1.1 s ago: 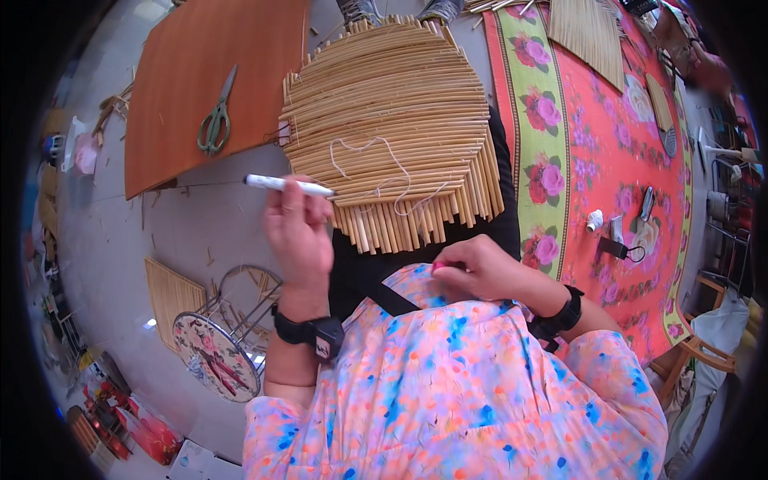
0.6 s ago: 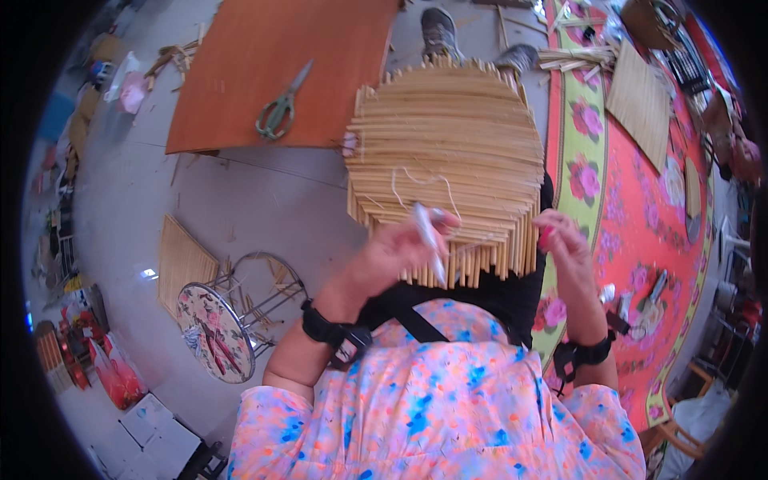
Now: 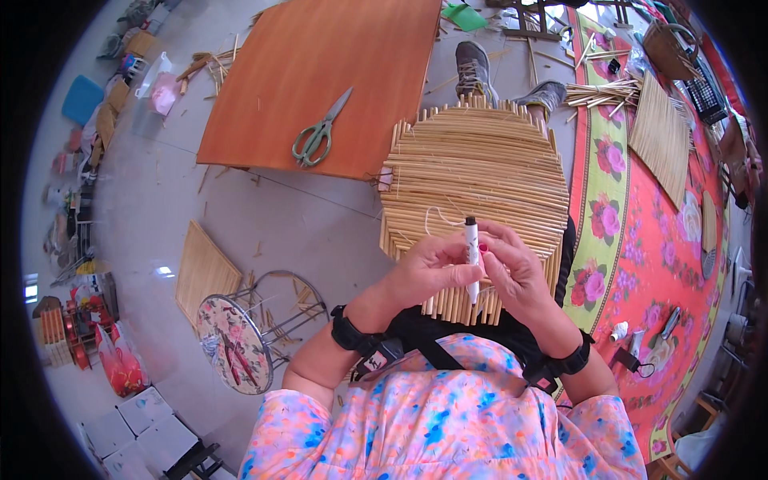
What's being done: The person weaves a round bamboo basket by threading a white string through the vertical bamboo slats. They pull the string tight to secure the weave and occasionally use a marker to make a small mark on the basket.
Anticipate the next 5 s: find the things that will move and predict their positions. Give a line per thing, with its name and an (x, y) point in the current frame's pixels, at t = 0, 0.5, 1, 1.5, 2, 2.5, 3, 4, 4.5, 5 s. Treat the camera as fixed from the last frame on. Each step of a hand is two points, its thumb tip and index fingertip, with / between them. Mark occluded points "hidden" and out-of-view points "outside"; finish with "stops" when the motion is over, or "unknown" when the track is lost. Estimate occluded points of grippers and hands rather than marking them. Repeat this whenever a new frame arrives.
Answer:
white marker pen: (473, 258) (502, 256) (599, 264) (575, 311) (539, 305) (529, 307) (525, 303) stops
white marker cap: (474, 292) (457, 214) hidden hidden hidden (486, 265) stops
left hand: (477, 270)/(487, 257) (470, 244)/(463, 226) (348, 131)/(348, 123) (442, 204)/(438, 190) (489, 285)/(489, 281) (488, 280)/(485, 280) stops
right hand: (481, 256)/(469, 231) (503, 241)/(510, 242) (618, 274)/(602, 243) (567, 300)/(571, 294) (527, 299)/(527, 287) (515, 296)/(521, 293) (511, 294)/(519, 292) stops

